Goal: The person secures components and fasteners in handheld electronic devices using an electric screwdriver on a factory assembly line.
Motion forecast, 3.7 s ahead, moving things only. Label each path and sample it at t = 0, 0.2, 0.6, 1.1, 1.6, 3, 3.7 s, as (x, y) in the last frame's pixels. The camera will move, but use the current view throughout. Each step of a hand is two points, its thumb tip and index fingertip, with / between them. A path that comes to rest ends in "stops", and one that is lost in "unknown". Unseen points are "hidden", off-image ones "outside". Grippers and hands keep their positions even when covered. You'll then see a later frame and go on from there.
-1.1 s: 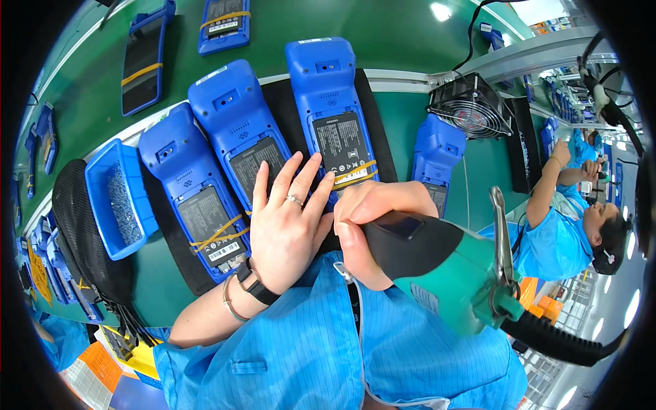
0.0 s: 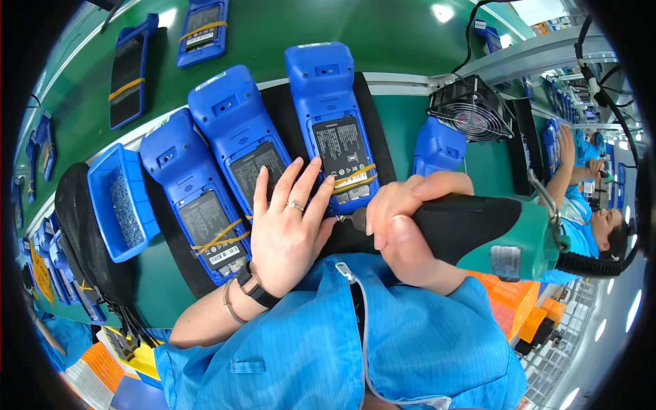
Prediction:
green and black electric screwdriver: (472, 236) (456, 247) (437, 241) (442, 229) (434, 219) (434, 197) (478, 216)
right hand: (398, 222)/(425, 185) (365, 224)/(384, 201) (355, 224)/(370, 197) (364, 219)/(382, 187) (362, 212)/(379, 178) (365, 198)/(381, 165) (408, 209)/(434, 171)

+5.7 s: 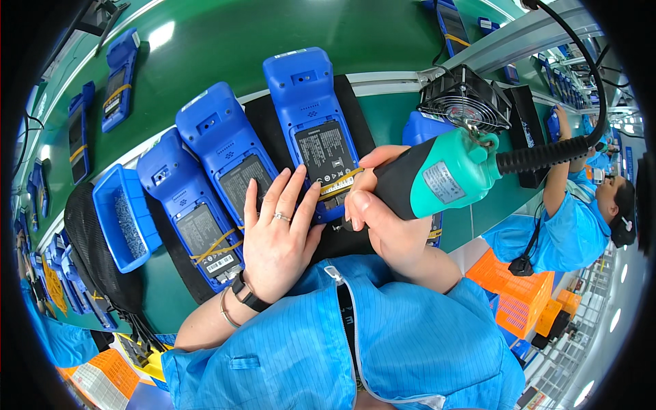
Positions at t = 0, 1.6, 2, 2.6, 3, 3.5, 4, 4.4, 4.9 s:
green and black electric screwdriver: (422, 179) (418, 174) (421, 175) (464, 207) (455, 221) (445, 238) (432, 257) (474, 249) (502, 234)
right hand: (350, 197)/(361, 163) (356, 188)/(366, 151) (355, 193)/(364, 158) (389, 206)/(409, 163) (382, 222)/(405, 173) (367, 226)/(394, 186) (340, 231)/(352, 217) (394, 233)/(423, 206) (459, 222)/(485, 195)

